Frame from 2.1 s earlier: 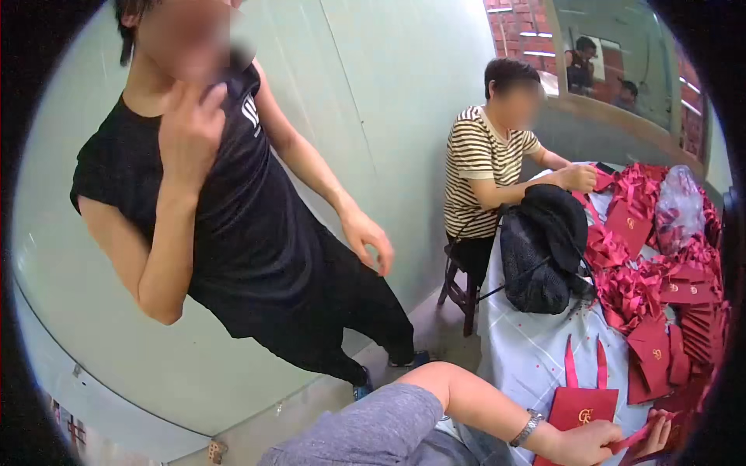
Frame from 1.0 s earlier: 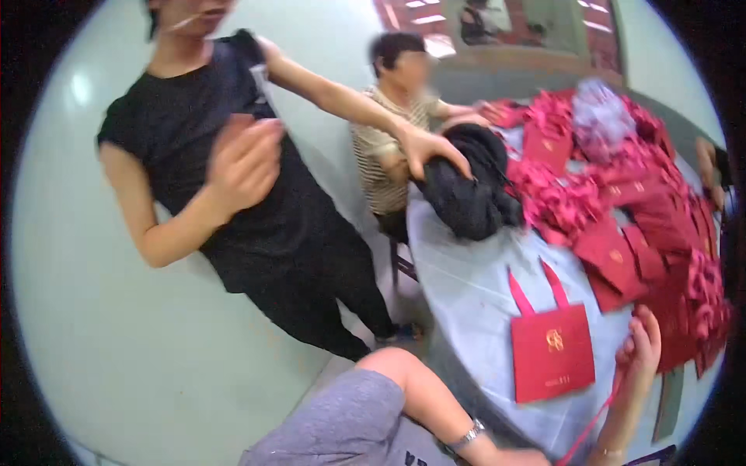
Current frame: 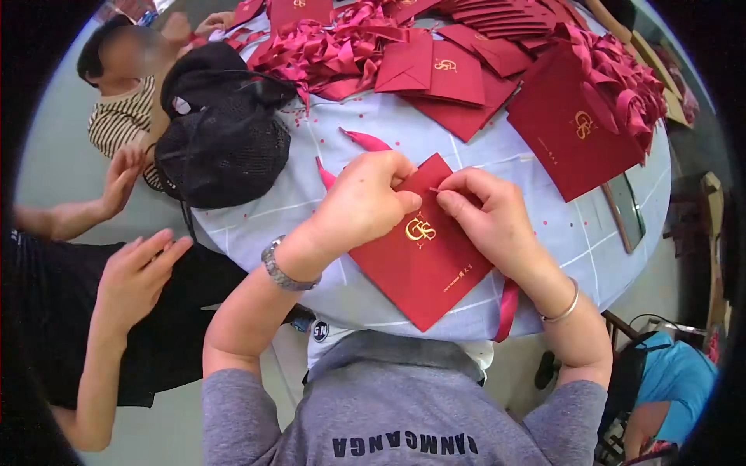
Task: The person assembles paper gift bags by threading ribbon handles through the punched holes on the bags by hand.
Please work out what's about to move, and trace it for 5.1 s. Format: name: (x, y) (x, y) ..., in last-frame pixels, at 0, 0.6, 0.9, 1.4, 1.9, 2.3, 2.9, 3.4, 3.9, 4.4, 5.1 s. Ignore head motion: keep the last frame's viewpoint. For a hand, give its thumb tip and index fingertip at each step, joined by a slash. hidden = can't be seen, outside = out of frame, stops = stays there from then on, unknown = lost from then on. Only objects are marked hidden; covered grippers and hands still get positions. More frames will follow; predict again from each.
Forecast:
red paper gift bag with gold logo: (427, 242) (433, 248) (432, 250) (440, 254) (436, 259) (433, 260) (437, 255) (436, 255) (436, 252) (458, 240) (468, 239)
pink satin ribbon handle: (511, 297) (502, 299) (501, 301) (501, 303) (497, 309) (499, 304) (443, 260) (447, 254) (454, 264) (472, 230) (477, 204)
left hand: (408, 194)/(407, 180) (419, 208)/(420, 197) (418, 211)/(421, 198) (419, 207)/(425, 192) (414, 208)/(421, 199) (411, 204)/(425, 194) (354, 157)/(354, 155) (336, 147)/(330, 131) (385, 251)/(374, 228) (405, 178)/(403, 155) (473, 220)/(475, 215)
right hand: (444, 196)/(444, 189) (440, 201)/(447, 197) (439, 199)/(446, 198) (444, 204)/(455, 205) (440, 208)/(448, 210) (433, 208)/(443, 206) (439, 225)/(443, 208) (441, 217)/(442, 205) (467, 291)/(447, 281) (492, 252)/(498, 246) (472, 248)/(478, 237)

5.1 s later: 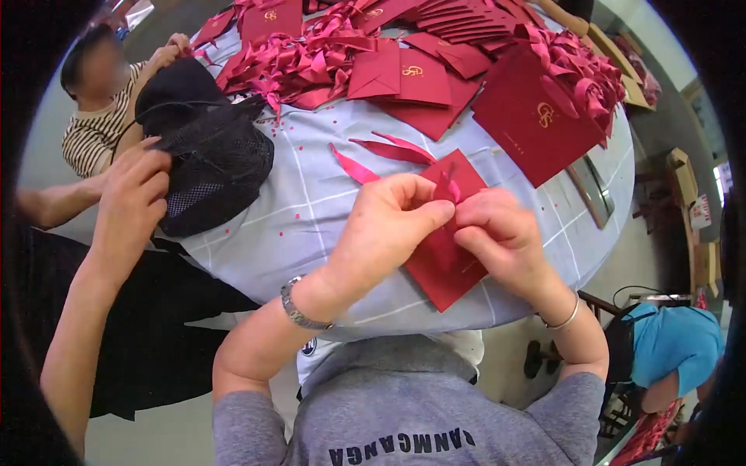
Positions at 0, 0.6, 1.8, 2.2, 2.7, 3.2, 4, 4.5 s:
red paper gift bag with gold logo: (448, 233) (448, 233) (437, 239) (437, 241) (434, 240) (437, 240) stops
left hand: (451, 211)/(452, 206) (394, 205)/(386, 184) (391, 225)/(394, 221) (391, 228)/(393, 216) (386, 228)/(389, 222) (393, 231)/(397, 219) stops
right hand: (453, 238)/(457, 227) (453, 190)/(449, 178) (423, 231)/(423, 222) (420, 223)/(422, 217) (424, 228)/(424, 224) (422, 222)/(429, 222) (429, 226)/(431, 219) (424, 231)/(431, 225)

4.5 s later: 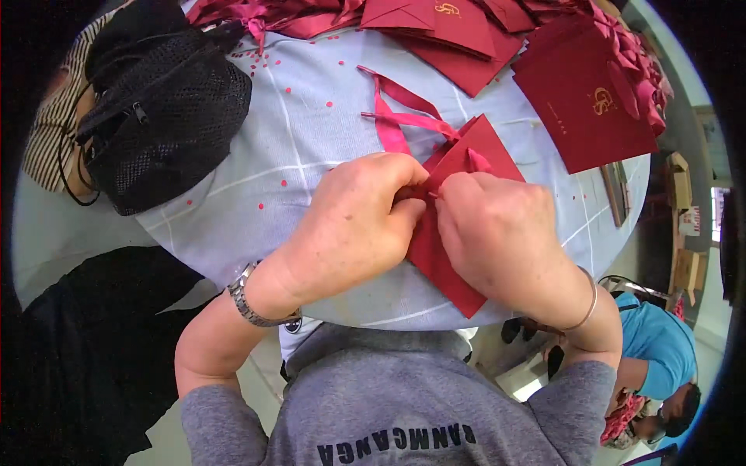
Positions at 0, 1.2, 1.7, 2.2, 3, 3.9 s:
red paper gift bag with gold logo: (466, 219) (463, 208) (462, 204) (459, 207) (462, 220) (459, 222)
pink satin ribbon handle: (478, 163) (470, 150) (467, 147) (460, 150) stops
left hand: (410, 203)/(415, 189) (399, 204)/(406, 189) (401, 199)/(411, 187) (402, 197)/(404, 186) (395, 205)/(400, 187) (397, 205)/(398, 187)
right hand: (447, 210)/(456, 202) (440, 201)/(447, 199) (450, 197)/(450, 197) (444, 194)/(447, 195) (461, 170)/(463, 165) (460, 167)/(463, 161)

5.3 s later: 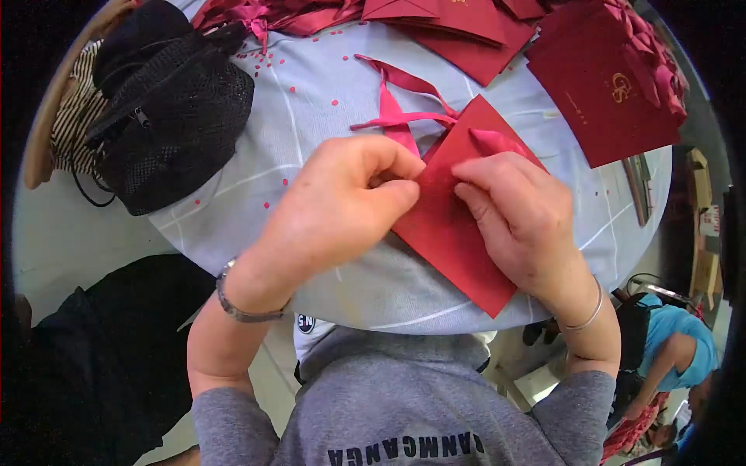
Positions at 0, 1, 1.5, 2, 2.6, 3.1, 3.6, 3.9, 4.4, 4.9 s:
red paper gift bag with gold logo: (476, 207) (478, 189) (489, 186) (488, 186) (479, 180) (466, 179) stops
pink satin ribbon handle: (495, 144) (513, 160) (495, 129) (511, 143) (497, 164) (429, 166) (421, 155) (416, 148) (413, 159) (419, 157)
left hand: (405, 193)/(412, 179) (420, 197)/(435, 181) (415, 197)/(432, 169) (405, 182)/(419, 174) (385, 181)/(396, 173) (311, 119)/(317, 113) unknown
right hand: (464, 193)/(465, 181) (457, 207)/(460, 204) (456, 195)/(451, 166) (434, 211)/(442, 168) (483, 266)/(476, 209) (502, 237)/(511, 182) stops

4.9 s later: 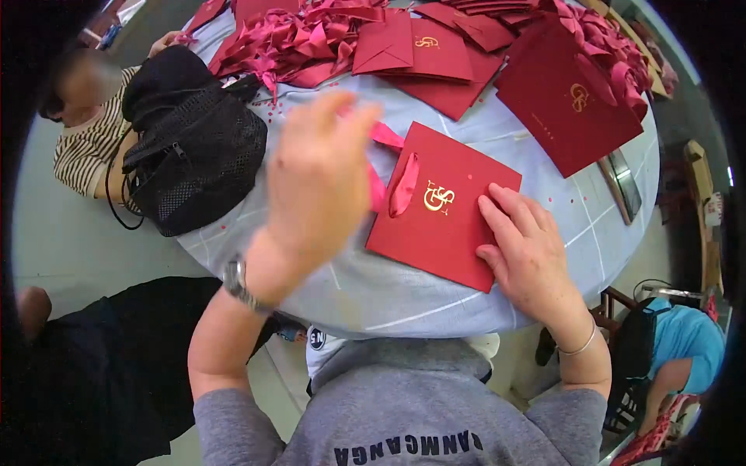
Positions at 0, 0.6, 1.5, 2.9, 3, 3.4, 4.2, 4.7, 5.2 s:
red paper gift bag with gold logo: (444, 205) (452, 210) (569, 114) (568, 121) stops
pink satin ribbon handle: (403, 186) (406, 188) (604, 129) (615, 130) stops
red paper gift bag with gold logo: (413, 47) (413, 47) (413, 47) (468, 135) (460, 154) (452, 184) (427, 214) (427, 216) (419, 220)
pink satin ribbon handle: hidden hidden hidden hidden hidden hidden (338, 34) (376, 8) (487, 165)
left hand: (369, 145)/(367, 139) (386, 250)/(378, 213) (380, 229)/(377, 171) (428, 185)/(439, 154) (445, 262)/(459, 225) (426, 160)/(422, 95) (414, 172)/(403, 149) (413, 169)/(404, 151) (403, 172)/(392, 154)
right hand: (489, 251)/(486, 198) (475, 184)/(481, 142) (593, 157)/(609, 147) (505, 188)/(483, 169) (495, 177)/(477, 152) (484, 196)/(465, 144) (359, 44)/(339, 34) outside (544, 187)/(529, 139)

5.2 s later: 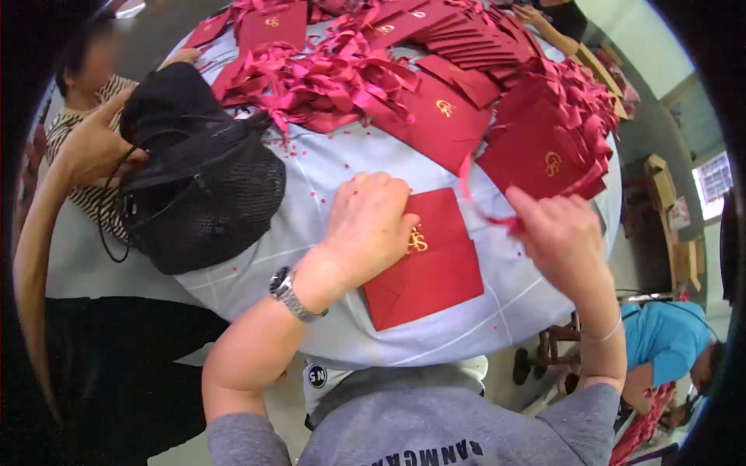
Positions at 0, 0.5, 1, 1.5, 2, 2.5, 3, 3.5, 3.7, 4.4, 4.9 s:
red paper gift bag with gold logo: (418, 261) (411, 261) (408, 261) (404, 270) (409, 272) (411, 272) stops
pink satin ribbon handle: (484, 212) (482, 249) (486, 275) (516, 262) (496, 282) (488, 279) (498, 287) (497, 289) (519, 250) stops
left hand: (409, 219)/(400, 202) (397, 221)/(388, 204) (394, 223)/(400, 206) (397, 234)/(405, 222) (402, 236)/(408, 224) (401, 233)/(402, 222) (405, 236)/(403, 223) (409, 236)/(410, 223) (403, 239)/(402, 225) stops
right hand: (530, 228)/(520, 191) (460, 171)/(470, 168) (463, 191)/(458, 188) (437, 238)/(438, 234) (434, 237)/(439, 244) (439, 223)/(441, 228) (430, 235)/(439, 241) (428, 241)/(435, 251) (436, 238)/(440, 244) (434, 244)/(436, 242) (431, 234)/(436, 232)

